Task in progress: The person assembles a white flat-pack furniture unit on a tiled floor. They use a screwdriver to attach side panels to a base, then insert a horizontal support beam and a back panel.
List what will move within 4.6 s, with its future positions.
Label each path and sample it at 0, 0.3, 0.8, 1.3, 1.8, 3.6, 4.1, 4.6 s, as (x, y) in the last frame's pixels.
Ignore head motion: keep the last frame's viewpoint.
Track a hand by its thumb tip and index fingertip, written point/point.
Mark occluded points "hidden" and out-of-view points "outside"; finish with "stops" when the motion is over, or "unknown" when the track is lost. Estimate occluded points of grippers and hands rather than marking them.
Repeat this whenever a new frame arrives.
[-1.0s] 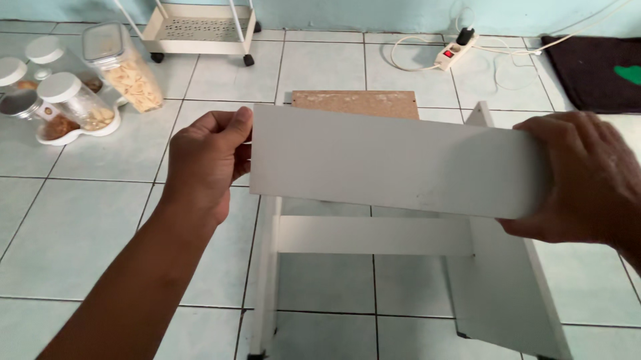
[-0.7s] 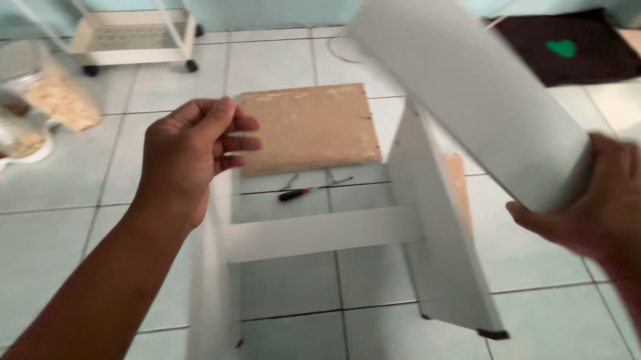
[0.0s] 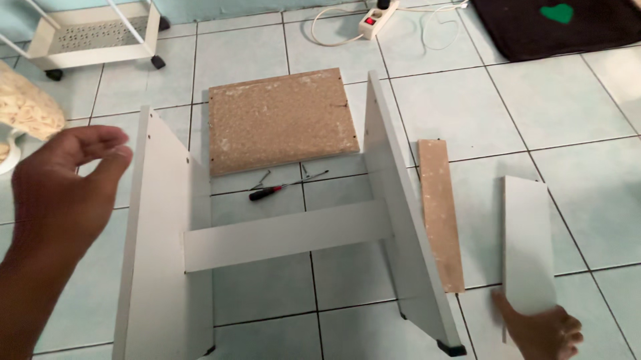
white rectangular board: (529, 255) (518, 248) (499, 279) stops
narrow board with one brown chipboard face and one white face: (441, 215) (441, 215) (441, 215) (488, 181) (59, 188) (177, 39) (189, 28) (219, 9)
left hand: (128, 155)/(120, 144) (132, 180)/(105, 156) (155, 194)/(113, 159) (146, 186)/(107, 150) (165, 176)/(165, 149) unknown
right hand: (498, 296)/(555, 320) (494, 280)/(551, 282) (450, 251)/(469, 250) (516, 208)/(509, 206) (399, 162)/(355, 161) (363, 97)/(353, 51) (372, 80)/(353, 40) (390, 63)/outside

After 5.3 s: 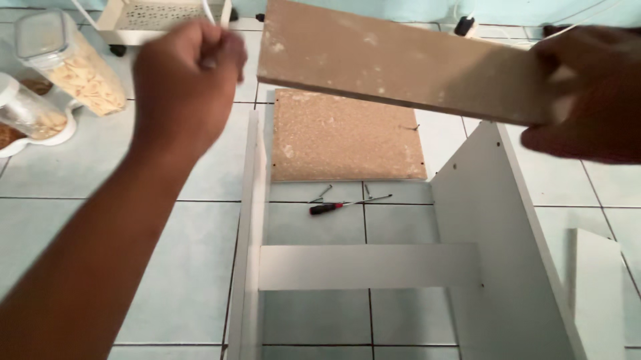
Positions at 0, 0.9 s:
narrow board with one brown chipboard face and one white face: (411, 65) (393, 138)
left hand: (243, 56)/(234, 56) (258, 167)/(245, 132)
right hand: (532, 134)/(540, 57) (487, 150)/(474, 109)

